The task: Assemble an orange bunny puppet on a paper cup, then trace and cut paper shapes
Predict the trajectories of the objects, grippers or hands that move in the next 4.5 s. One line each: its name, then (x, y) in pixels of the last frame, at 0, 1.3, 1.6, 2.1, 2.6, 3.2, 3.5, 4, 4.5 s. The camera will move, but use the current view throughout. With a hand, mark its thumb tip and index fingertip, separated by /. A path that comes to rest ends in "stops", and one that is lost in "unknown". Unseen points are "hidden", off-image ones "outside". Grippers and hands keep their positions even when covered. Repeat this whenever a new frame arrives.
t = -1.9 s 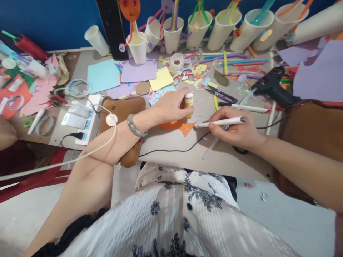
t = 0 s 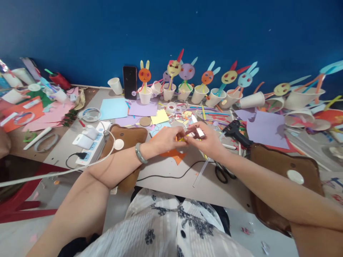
yellow glue stick: (182, 137) (202, 118) stops
white marker pen: (198, 128) (248, 116) (239, 121) (260, 103) (253, 111) (165, 119) (148, 119) (150, 114) (198, 107)
left hand: (187, 143)/(182, 139) (185, 142)/(174, 146) (184, 143)/(173, 146) (178, 140)/(179, 139) (182, 161)/(180, 161) (186, 167)/(185, 166) (187, 165)/(186, 165) (190, 162)/(186, 161) (187, 120)/(177, 121)
right hand: (183, 137)/(188, 130) (226, 129)/(231, 119) (221, 135)/(223, 125) (231, 120)/(238, 107) (228, 125)/(235, 112) (167, 129)/(159, 127) (158, 129)/(147, 130) (152, 125)/(149, 124) (182, 121)/(186, 116)

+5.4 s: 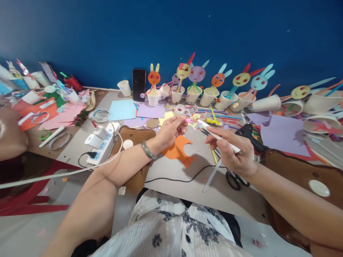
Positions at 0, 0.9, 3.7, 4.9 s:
white marker pen: (220, 138) (215, 131) (220, 117) (220, 117)
pink marker cap: (189, 121) (192, 124) (220, 110) (220, 110)
left hand: (186, 114)/(185, 121) (194, 117)/(190, 120) (219, 175)/(211, 167) (177, 155)/(180, 154)
right hand: (217, 140)/(204, 129) (208, 130)/(209, 128) (214, 177)/(201, 181) unknown

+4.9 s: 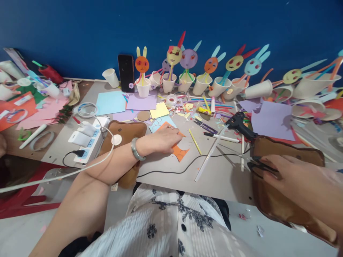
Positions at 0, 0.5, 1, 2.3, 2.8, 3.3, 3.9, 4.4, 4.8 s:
orange paper sheet: (171, 139) (169, 137) (168, 134) (184, 137) (180, 132) (181, 139) (181, 141) stops
black-handled scissors: hidden hidden (283, 105) (228, 117) (214, 131) (212, 135) stops
left hand: (170, 147)/(173, 146) (179, 148)/(176, 153) (180, 144)/(181, 148) (190, 124)/(184, 125) (184, 115)/(180, 117) (189, 122)/(184, 124) (187, 124)/(186, 126) stops

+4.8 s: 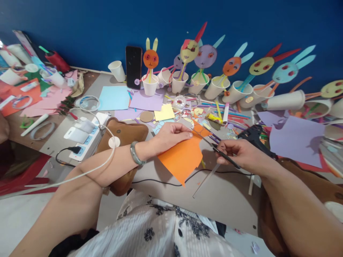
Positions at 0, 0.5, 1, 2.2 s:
orange paper sheet: (182, 156) (181, 156) (182, 149) (192, 117)
black-handled scissors: (218, 151) (218, 150) hidden (219, 143)
left hand: (193, 134)/(191, 137) (193, 135)/(190, 138) (185, 125)/(183, 126) (174, 114)/(170, 112)

